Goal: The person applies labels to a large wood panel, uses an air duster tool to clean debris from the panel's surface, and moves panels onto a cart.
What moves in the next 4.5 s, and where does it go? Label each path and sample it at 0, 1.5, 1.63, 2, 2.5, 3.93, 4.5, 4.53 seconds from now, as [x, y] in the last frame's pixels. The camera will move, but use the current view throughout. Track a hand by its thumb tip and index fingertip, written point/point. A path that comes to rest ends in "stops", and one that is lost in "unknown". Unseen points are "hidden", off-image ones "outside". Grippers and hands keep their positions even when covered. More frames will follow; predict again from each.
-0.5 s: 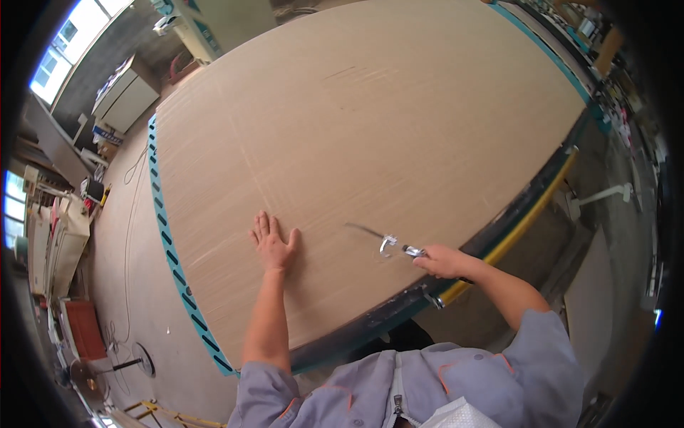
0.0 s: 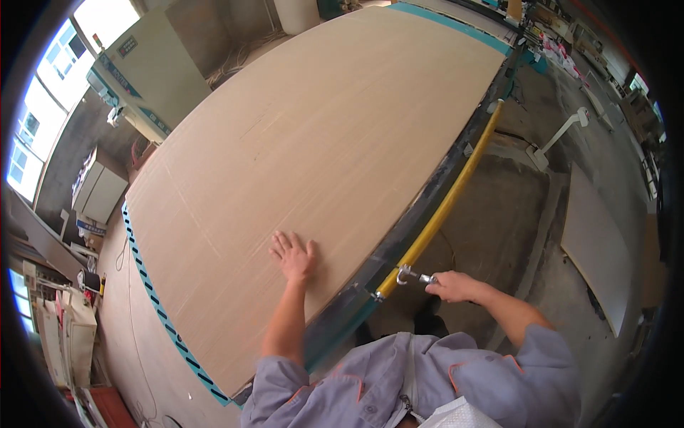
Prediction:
metal air duster gun with hose: [415, 276] [429, 103] [474, 83] [440, 60] [401, 52] [470, 162] [419, 144] [429, 124]
left hand: [307, 241]/[286, 233] [373, 119]/[352, 120] [405, 106]/[385, 105] [415, 78]/[397, 75] [412, 80]/[395, 77] [408, 119]/[391, 117] [392, 170]/[372, 179] [392, 170]/[372, 179]
right hand: [434, 281]/[443, 284] [441, 77]/[449, 84] [471, 67]/[475, 73] [448, 48]/[451, 53] [410, 40]/[413, 44] [499, 119]/[503, 125] [457, 113]/[464, 116] [455, 102]/[462, 106]

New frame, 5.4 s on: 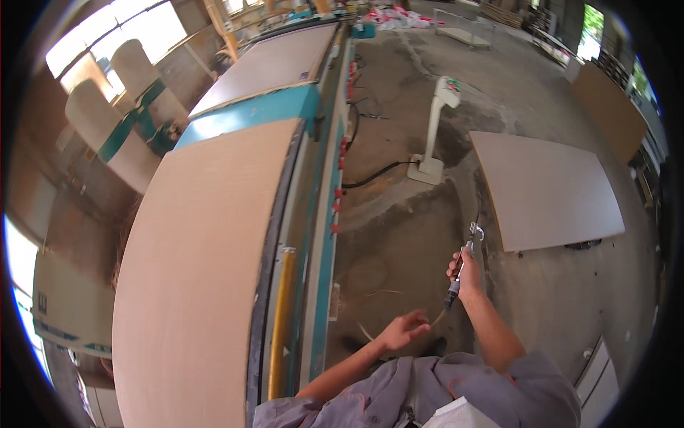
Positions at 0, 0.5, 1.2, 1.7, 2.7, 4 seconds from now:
metal air duster gun with hose: [469, 245] [494, 308] [428, 247] [416, 216] stops
thin white laminate panel: [547, 189] [547, 189] [547, 189] [547, 189] [547, 189] [539, 209]
left hand: [428, 328]/[424, 313] [512, 324]/[506, 323] [453, 237]/[448, 242] [496, 247]/[489, 241] [511, 245]/[508, 243] [511, 255]/[506, 258]
right hand: [466, 247]/[456, 258] [524, 297]/[516, 300] [538, 273]/[536, 276] [522, 270]/[522, 269] [507, 245]/[508, 238] [522, 284]/[518, 288]

